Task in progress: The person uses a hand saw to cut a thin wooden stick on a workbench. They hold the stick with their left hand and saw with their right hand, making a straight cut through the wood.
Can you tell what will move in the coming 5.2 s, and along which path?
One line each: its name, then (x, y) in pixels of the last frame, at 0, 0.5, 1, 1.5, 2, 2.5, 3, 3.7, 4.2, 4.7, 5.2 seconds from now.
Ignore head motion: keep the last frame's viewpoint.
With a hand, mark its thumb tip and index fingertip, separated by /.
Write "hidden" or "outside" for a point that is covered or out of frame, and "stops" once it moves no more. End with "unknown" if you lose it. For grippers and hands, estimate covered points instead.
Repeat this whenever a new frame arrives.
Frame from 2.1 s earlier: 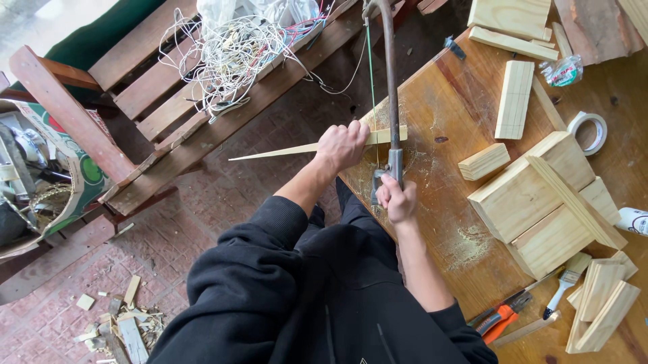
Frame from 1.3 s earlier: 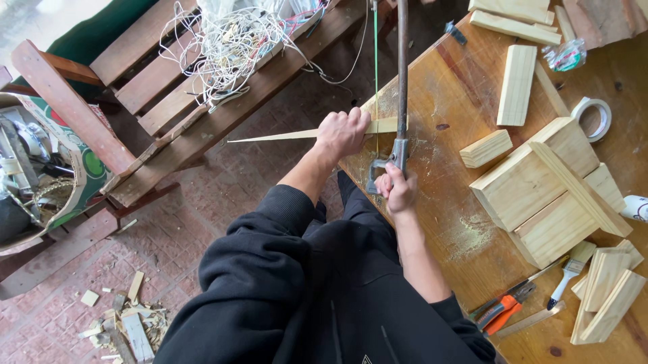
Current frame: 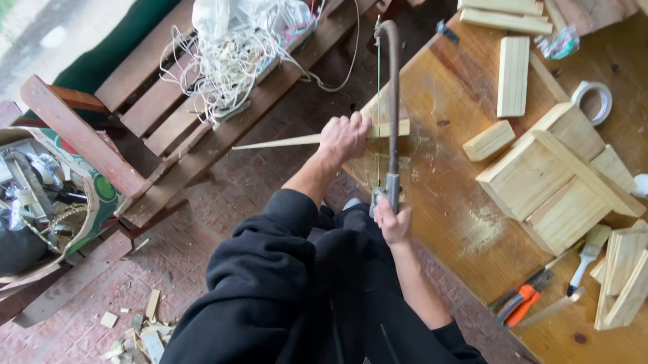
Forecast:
metal hacksaw with green blade: (393, 121) (394, 194) (395, 117) (394, 192) (396, 119) (393, 200) (396, 134) (392, 144) (397, 134) (392, 128) (397, 123)
left hand: (366, 138)/(362, 124) (368, 139)/(361, 123) (364, 134)/(360, 124) (365, 138)/(358, 124) (367, 135)/(360, 120) (368, 151)/(356, 140) (364, 144)/(358, 141) (362, 147)/(356, 142) (362, 152)/(360, 143) (359, 158)/(358, 139) (369, 162)/(364, 139)
right hand: (378, 193)/(376, 223) (383, 272)/(384, 299) (384, 197)/(384, 225) (383, 271)/(384, 301) (383, 191)/(382, 220) (381, 278)/(382, 306) (380, 208)/(379, 230) (378, 213)/(371, 222) (374, 203)/(371, 231) (373, 200)/(370, 227) (380, 199)/(372, 225)

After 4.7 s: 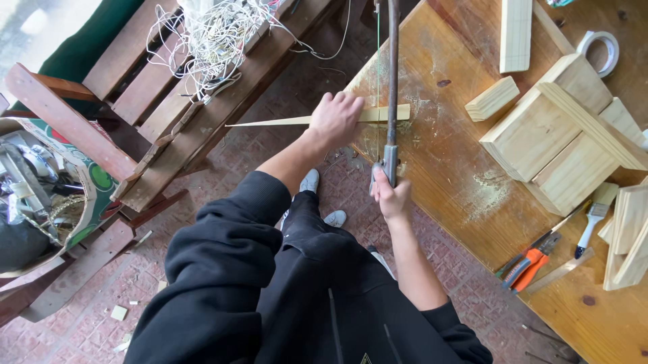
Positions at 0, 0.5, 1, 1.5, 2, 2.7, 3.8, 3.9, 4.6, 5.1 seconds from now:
metal hacksaw with green blade: (392, 89) (398, 84) (391, 89) (397, 114) (385, 172) (392, 149) (401, 92) (399, 93) (394, 92) (396, 97)
right hand: (376, 167)/(374, 195) (384, 165)/(376, 193) (354, 206)/(365, 167) (355, 198)/(360, 196) (354, 253)/(359, 264) (358, 230)/(364, 238) (359, 179)/(366, 190) (358, 179)/(364, 191) (353, 180)/(358, 193) (354, 184)/(359, 195)

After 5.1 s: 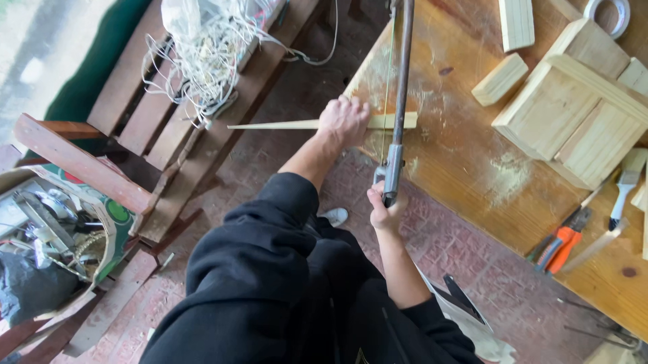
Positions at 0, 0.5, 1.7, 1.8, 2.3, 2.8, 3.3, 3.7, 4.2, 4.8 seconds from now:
metal hacksaw with green blade: (401, 95) (397, 184) (396, 161) (399, 172) (408, 89) (402, 170) (402, 104) (406, 156) (407, 97) (411, 96)
right hand: (369, 190)/(376, 200) (379, 274)/(387, 285) (374, 249)/(384, 260) (375, 259)/(386, 271) (376, 184)/(384, 193) (377, 255)/(388, 267) (374, 193)/(383, 201) (383, 248)/(389, 254) (380, 188)/(386, 196) (375, 192)/(382, 203)

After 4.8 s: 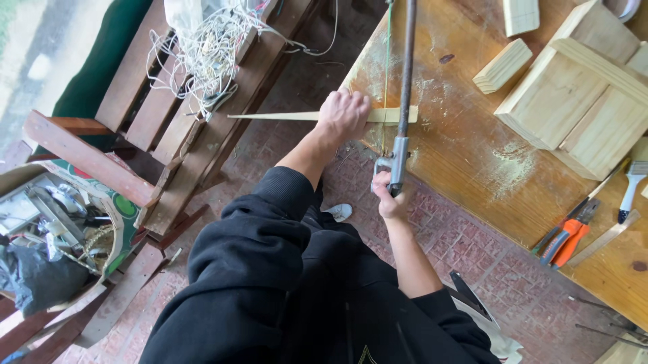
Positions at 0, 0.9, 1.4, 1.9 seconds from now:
metal hacksaw with green blade: (406, 86) (491, 92) (469, 108) (511, 95)
thin tapered wooden stick: (322, 116) (344, 142) (344, 128) (401, 152)
left hand: (370, 125)/(361, 107) (379, 161)/(365, 134) (415, 154)/(396, 144) (469, 196)/(450, 174)
right hand: (372, 184)/(379, 195) (442, 208)/(455, 225) (445, 195)/(456, 195) (485, 203)/(505, 186)

